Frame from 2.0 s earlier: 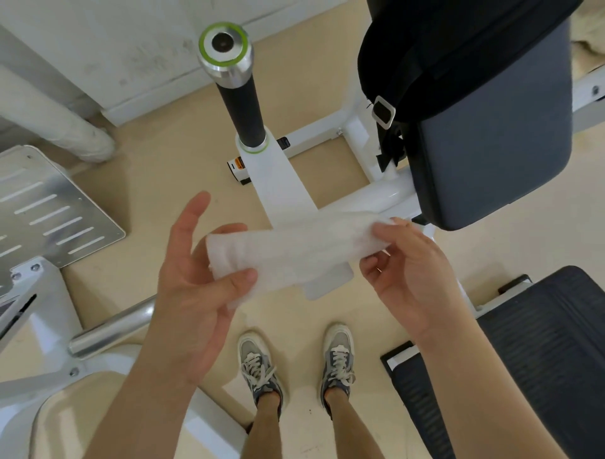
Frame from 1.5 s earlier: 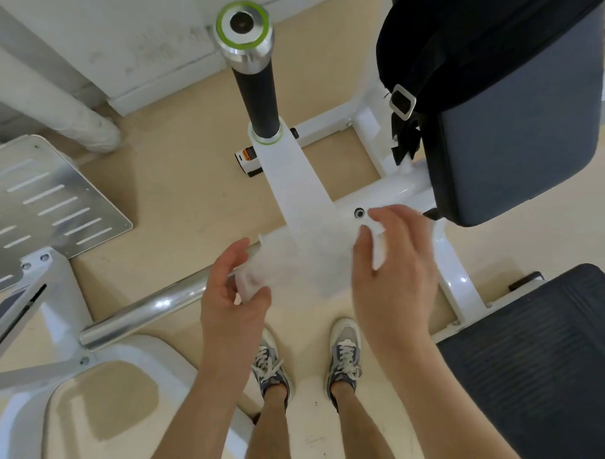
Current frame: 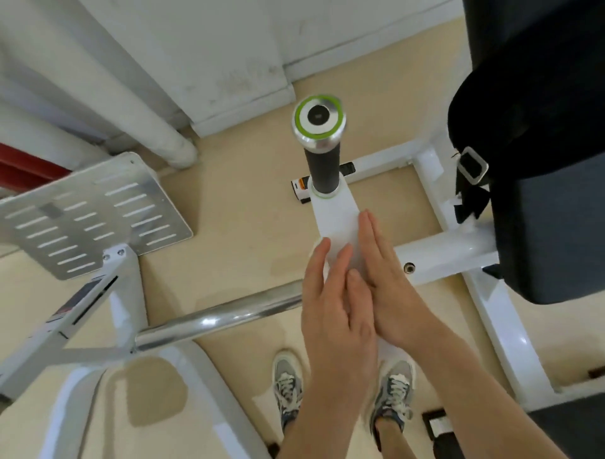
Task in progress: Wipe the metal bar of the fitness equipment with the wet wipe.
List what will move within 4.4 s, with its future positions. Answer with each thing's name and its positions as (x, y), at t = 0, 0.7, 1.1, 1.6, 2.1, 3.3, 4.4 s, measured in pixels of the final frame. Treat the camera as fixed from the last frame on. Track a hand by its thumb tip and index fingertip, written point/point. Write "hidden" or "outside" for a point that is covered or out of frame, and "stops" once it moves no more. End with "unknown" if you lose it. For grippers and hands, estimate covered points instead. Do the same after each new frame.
white wet wipe: (348, 256) (387, 259) (331, 210) (352, 276) (360, 311) (345, 225) (361, 280)
left hand: (361, 270)/(354, 241) (376, 248)/(385, 211) (328, 216)/(341, 203) (351, 284)/(323, 247) (347, 307)/(347, 265) (320, 230)/(325, 213) (364, 319)/(338, 275)
right hand: (343, 260)/(352, 216) (395, 249)/(381, 221) (344, 199)/(339, 199) (376, 310)/(383, 260) (363, 328)/(374, 280) (336, 281)/(334, 241) (376, 336)/(375, 293)

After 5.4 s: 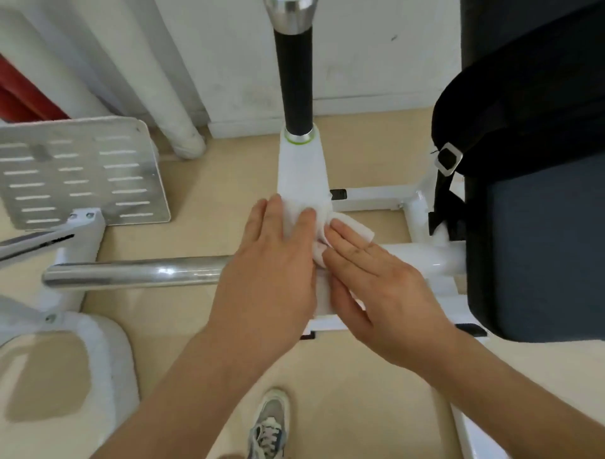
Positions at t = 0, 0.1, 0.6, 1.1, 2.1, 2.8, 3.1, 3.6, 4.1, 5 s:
white wet wipe: (326, 227) (328, 251) (376, 314) (338, 287) (400, 271) hidden hidden hidden (341, 265) (358, 381)
left hand: (304, 250)/(309, 212) (304, 257)/(314, 241) (394, 342)/(379, 341) (366, 326)/(358, 303) (400, 281)/(405, 240) (433, 275)/(419, 251) (358, 267)/(365, 242) (401, 270)/(407, 247) (349, 295)/(356, 260) (353, 379)/(369, 372)
right hand: (333, 273)/(319, 246) (345, 271)/(326, 247) (370, 289)/(357, 271) (332, 258)/(326, 239) (417, 306)/(396, 265) (431, 334)/(413, 304) (417, 323)/(407, 283) (415, 319)/(415, 285) (364, 320)/(358, 288) (364, 353)/(347, 342)

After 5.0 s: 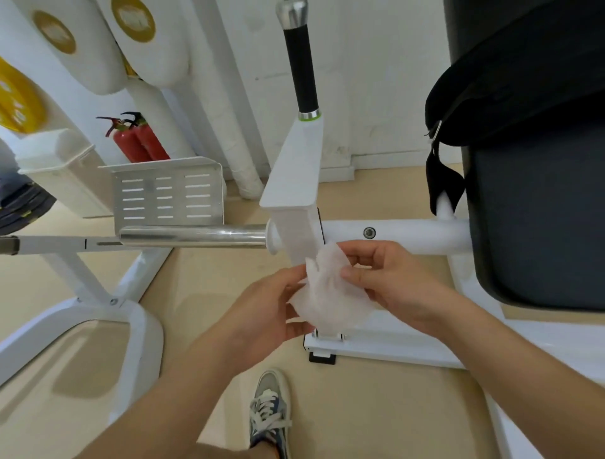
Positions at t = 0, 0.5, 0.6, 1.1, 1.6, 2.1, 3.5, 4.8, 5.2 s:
white wet wipe: (329, 292) (303, 243) (307, 234) (298, 237) (301, 233) (303, 244) (315, 294) (370, 313) (408, 312)
left hand: (319, 277)/(339, 280) (254, 228)/(254, 224) (262, 218)/(261, 212) (288, 243)/(300, 224) (294, 247)/(293, 221) (287, 251)/(276, 240) (279, 320)/(309, 313) (326, 354)/(336, 358) (317, 336)/(322, 342)
right hand: (340, 272)/(322, 255) (349, 222)/(344, 221) (345, 212)/(340, 213) (305, 262)/(318, 220) (300, 247)/(326, 212) (310, 260)/(323, 248) (298, 284)/(329, 275) (359, 334)/(359, 304) (399, 329)/(412, 298)

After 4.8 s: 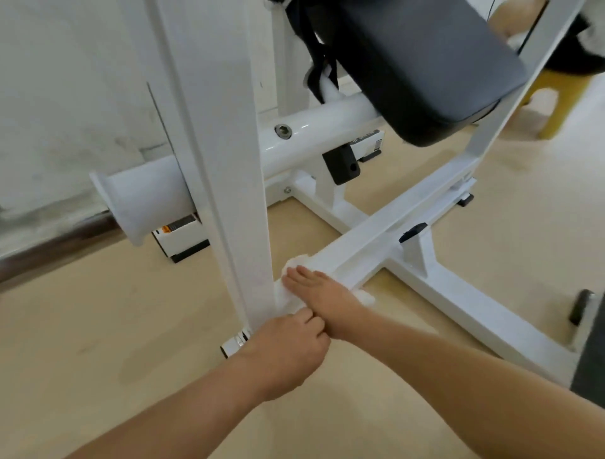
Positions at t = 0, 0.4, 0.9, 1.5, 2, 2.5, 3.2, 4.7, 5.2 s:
white wet wipe: (302, 268) (329, 245) (319, 247) (380, 220) (416, 204) (382, 227) (317, 271) (324, 302) (320, 311)
left hand: (299, 344)/(311, 339) (275, 334)/(288, 333) (338, 295)/(341, 255) (376, 236)/(371, 203) (415, 216)/(398, 196) (344, 264)/(340, 228) (320, 298)/(303, 255) (314, 329)/(321, 327) (306, 348)/(313, 334)
right hand: (306, 298)/(284, 267) (332, 267)/(323, 229) (332, 245)/(316, 231) (386, 264)/(390, 232) (426, 246)/(428, 221) (378, 237)/(385, 217) (333, 266)/(322, 260) (336, 302)/(338, 295) (330, 323)/(324, 291)

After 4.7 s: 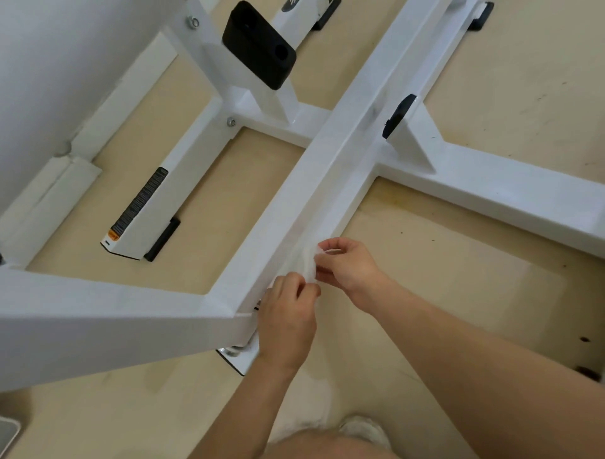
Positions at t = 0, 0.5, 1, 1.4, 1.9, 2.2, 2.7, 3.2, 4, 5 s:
white wet wipe: (302, 265) (304, 274) (324, 260) (329, 208) (365, 182) (385, 167) (345, 220) (309, 266) (439, 195) (492, 163)
left hand: (300, 301)/(309, 295) (298, 327)/(306, 302) (319, 266)/(316, 222) (353, 233)/(326, 198) (381, 177)/(378, 136) (367, 190)/(376, 148) (334, 252)/(327, 216) (314, 282)/(294, 243) (441, 182)/(439, 194) (481, 122)/(471, 134)
right hand: (317, 260)/(318, 248) (321, 283)/(302, 248) (326, 264)/(309, 229) (379, 244)/(367, 218) (404, 236)/(388, 213) (417, 232)/(401, 213) (379, 226)/(358, 213) (338, 279)/(315, 253) (449, 185)/(439, 179) (497, 175)/(502, 189)

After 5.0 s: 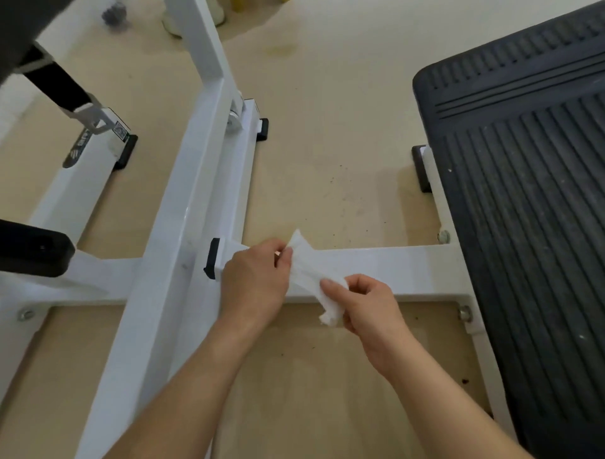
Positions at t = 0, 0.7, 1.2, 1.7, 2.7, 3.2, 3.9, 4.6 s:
white wet wipe: (314, 274) (410, 249) (321, 247) (270, 253) (273, 272) (267, 268) (209, 263) (258, 263)
left hand: (285, 244)/(285, 254) (294, 298)/(309, 275) (253, 282)/(269, 258) (207, 259)/(231, 228) (257, 246)/(260, 265) (218, 241)/(240, 284) (214, 249)/(214, 249) (251, 273)/(256, 241)
right hand: (323, 284)/(334, 295) (366, 290)/(400, 244) (321, 291)/(322, 245) (225, 284)/(254, 238) (271, 260)/(257, 250) (317, 244)/(297, 254) (246, 273)/(232, 238) (286, 301)/(273, 266)

